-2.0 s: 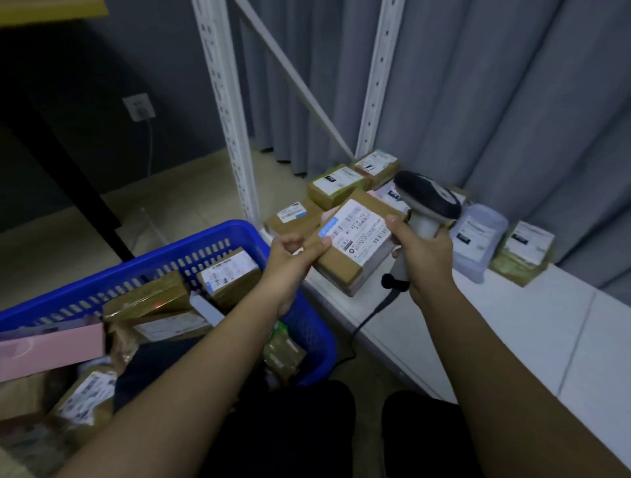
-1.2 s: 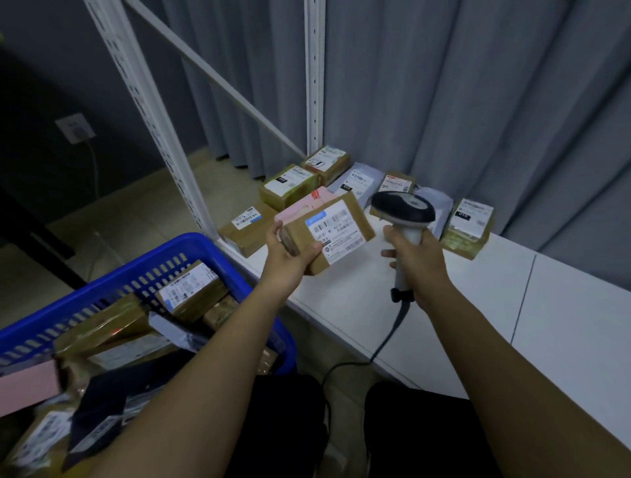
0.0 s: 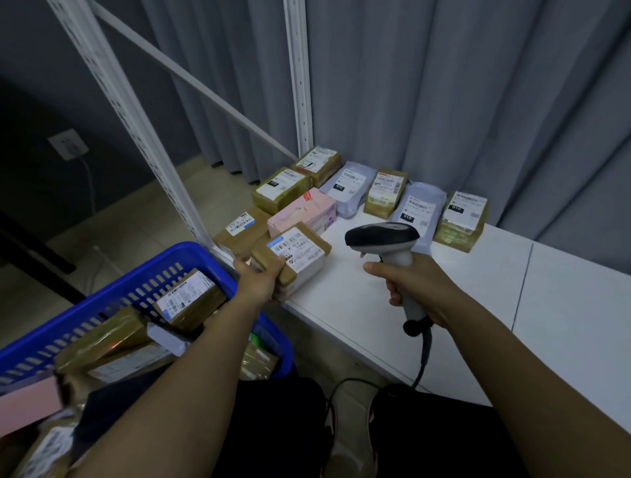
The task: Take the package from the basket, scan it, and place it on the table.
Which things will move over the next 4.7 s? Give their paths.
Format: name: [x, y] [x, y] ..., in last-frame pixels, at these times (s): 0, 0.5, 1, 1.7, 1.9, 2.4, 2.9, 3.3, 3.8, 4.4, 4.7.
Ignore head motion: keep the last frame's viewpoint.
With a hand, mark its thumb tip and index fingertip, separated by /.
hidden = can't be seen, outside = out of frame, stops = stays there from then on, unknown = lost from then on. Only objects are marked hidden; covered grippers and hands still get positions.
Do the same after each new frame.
handheld barcode scanner: [386, 244] [386, 237] [382, 230] [420, 232] [423, 233] [423, 236] [387, 225] [300, 244] [230, 280] [198, 309] [195, 313]
small brown box with blue-marked white label: [294, 256] [266, 253] [274, 225] [350, 241] [350, 237] [361, 217] [353, 220] stops
black plastic mailer bag: [113, 404] [113, 404] [113, 404] [113, 404] [113, 404] [113, 404] [113, 404] [113, 404] [119, 430] [114, 434] [92, 418]
left hand: [283, 259]/[251, 255] [258, 247]/[233, 260] [259, 222]/[233, 224] [346, 260]/[342, 241] [342, 253]/[345, 235] [356, 230]/[352, 218] [331, 238]/[343, 227] [231, 309]/[230, 293] [185, 395]/[171, 383] [140, 444]/[138, 430] [99, 401]/[101, 400]
right hand: [364, 261]/[377, 271] [364, 252]/[375, 262] [361, 245]/[369, 251] [397, 245]/[406, 251] [400, 246]/[406, 252] [401, 250]/[409, 256] [363, 242]/[370, 246] [290, 266]/[299, 267] [229, 308]/[239, 304] [203, 336]/[211, 329] [197, 339]/[207, 335]

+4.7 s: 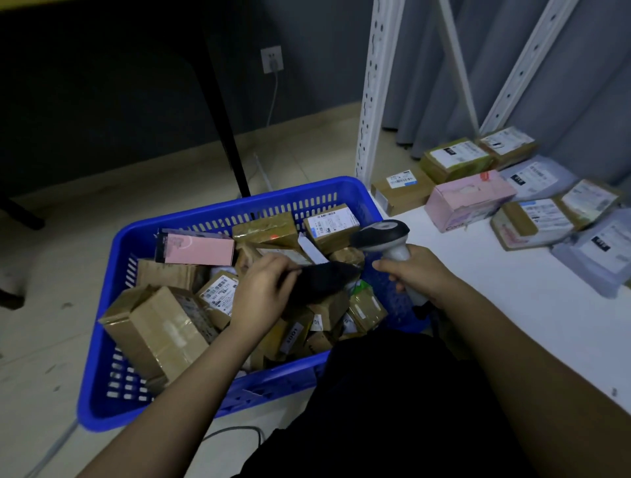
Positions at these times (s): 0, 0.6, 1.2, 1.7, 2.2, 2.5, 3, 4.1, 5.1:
handheld barcode scanner: [383, 240] [515, 204] [568, 237] outside [565, 204] [601, 189] [612, 217] [627, 208] outside
black plastic mailer bag: [320, 281] [450, 230] [483, 289] [490, 259] [501, 240] [492, 206] [476, 176] [476, 164] outside
left hand: [295, 273]/[296, 272] [442, 257]/[439, 255] [447, 268]/[434, 230] [512, 224]/[504, 223] [516, 209]/[495, 162] [464, 203]/[453, 215] [446, 163]/[444, 161] [460, 145]/[460, 142] outside
right hand: [374, 263]/[386, 263] [466, 214]/[474, 213] [535, 273]/[545, 257] [585, 248]/[599, 246] [522, 235]/[541, 220] [542, 221]/[566, 205] [574, 226]/[578, 230] [586, 217]/[584, 230] outside

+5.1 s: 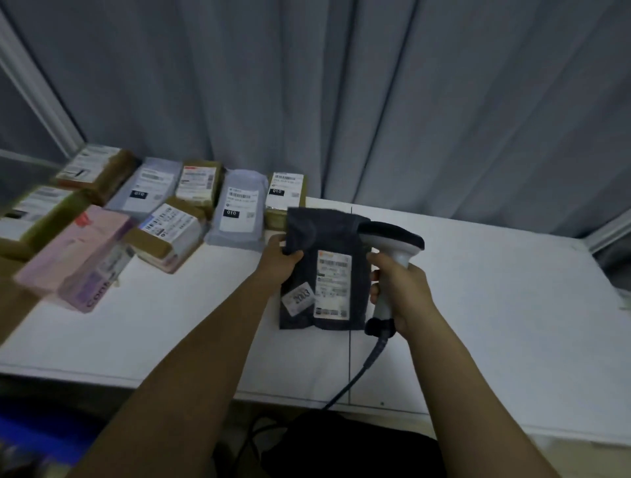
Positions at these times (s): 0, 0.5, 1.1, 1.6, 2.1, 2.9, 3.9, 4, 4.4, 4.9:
handheld barcode scanner: [392, 246] [416, 263] [417, 255] [375, 240] [122, 318] outside outside outside outside outside
black plastic mailer bag: [325, 269] [378, 314] [345, 252] [338, 235] stops
left hand: [303, 251]/[288, 235] [354, 348]/[370, 331] [357, 284]/[350, 261] [321, 261]/[320, 242] [123, 357]/[131, 333] outside outside outside outside outside
right hand: [367, 259]/[371, 267] [396, 274]/[402, 283] [401, 271]/[404, 277] [357, 253]/[357, 259] [113, 338]/[122, 336] unknown

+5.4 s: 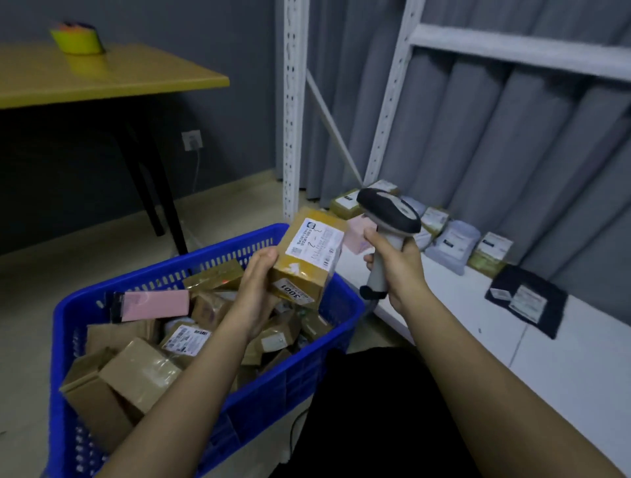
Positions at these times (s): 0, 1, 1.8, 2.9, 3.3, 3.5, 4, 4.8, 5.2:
handheld barcode scanner: [389, 220] [380, 209] [342, 213] [532, 264] [551, 297] [500, 272] [480, 266] [516, 281] [499, 274]
yellow-taped box with 3001 sticker: [309, 256] [318, 232] [272, 183] [432, 236] [462, 285] [432, 268] [410, 273] [443, 276] [437, 264]
left hand: [278, 252]/[287, 255] [290, 224]/[285, 212] [252, 202]/[229, 170] [433, 237]/[408, 214] [471, 280]/[447, 267] [437, 261]/[418, 255] [405, 250]/[402, 250] [438, 283]/[449, 269] [438, 265]/[450, 248]
right hand: [366, 231]/[378, 228] [352, 210]/[373, 216] [319, 239]/[335, 242] [521, 271]/[522, 269] [543, 294]/[543, 301] [491, 273]/[492, 276] [470, 267]/[468, 272] [509, 283]/[507, 286] [492, 277]/[490, 279]

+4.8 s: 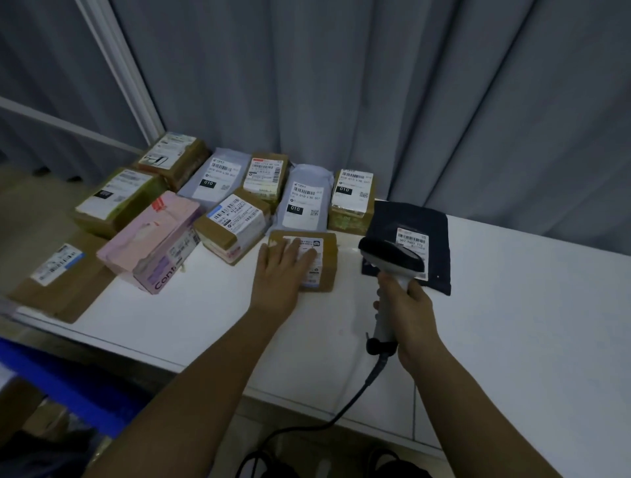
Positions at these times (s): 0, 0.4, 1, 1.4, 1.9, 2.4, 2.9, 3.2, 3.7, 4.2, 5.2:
handheld barcode scanner: [391, 264] [365, 262] [53, 361] hidden hidden hidden hidden hidden hidden hidden hidden
yellow-taped box with 3001 sticker: [304, 260] [289, 247] [291, 240] stops
left hand: [294, 290]/[303, 260] [283, 262]/[293, 226] outside/[6, 376] unknown
right hand: [382, 273]/[381, 273] [356, 274]/[356, 272] [47, 406]/[60, 389] unknown

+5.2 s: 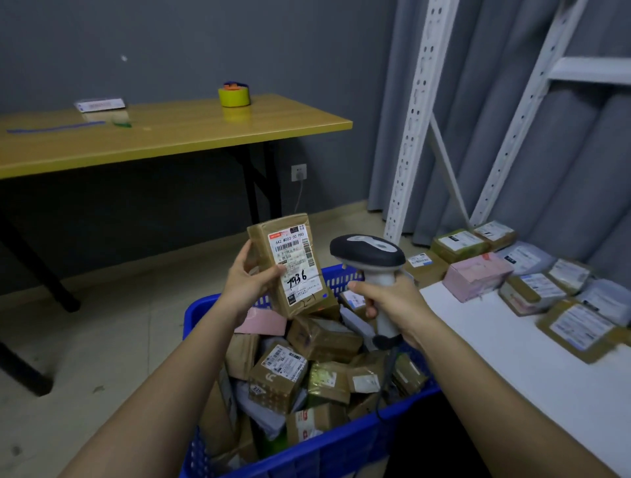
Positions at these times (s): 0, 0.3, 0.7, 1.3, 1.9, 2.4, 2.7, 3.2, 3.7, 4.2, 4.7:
handheld barcode scanner: [370, 260] [522, 251] [618, 309] [626, 339] outside outside outside [623, 343] [607, 334] [617, 342] [559, 312]
small brown box with blue-marked white label: [532, 293] [532, 293] [532, 293] [532, 293] [537, 288] [538, 286] [538, 284] [550, 283] stops
brown cardboard box marked 7936: [291, 265] [387, 256] [498, 289] [509, 325] [508, 323] [508, 323] [508, 323] [508, 323] [511, 323] [536, 314] [530, 296]
left hand: [284, 270]/[255, 238] [379, 263]/[340, 236] [491, 288]/[457, 275] [500, 312]/[475, 315] [562, 322]/[562, 297] [567, 323]/[572, 294] [557, 311]/[565, 287] [547, 304]/[549, 292] [524, 324]/[518, 324] [555, 337]/[551, 321] [507, 313]/[512, 293]
right hand: [349, 284]/[361, 288] [482, 260]/[488, 266] [583, 317]/[592, 321] [596, 342]/[599, 346] [608, 353]/[618, 361] [611, 354]/[624, 359] [608, 355]/[620, 361] [593, 346]/[606, 352] [579, 341]/[592, 346] [590, 348]/[598, 351] [539, 321]/[543, 320]

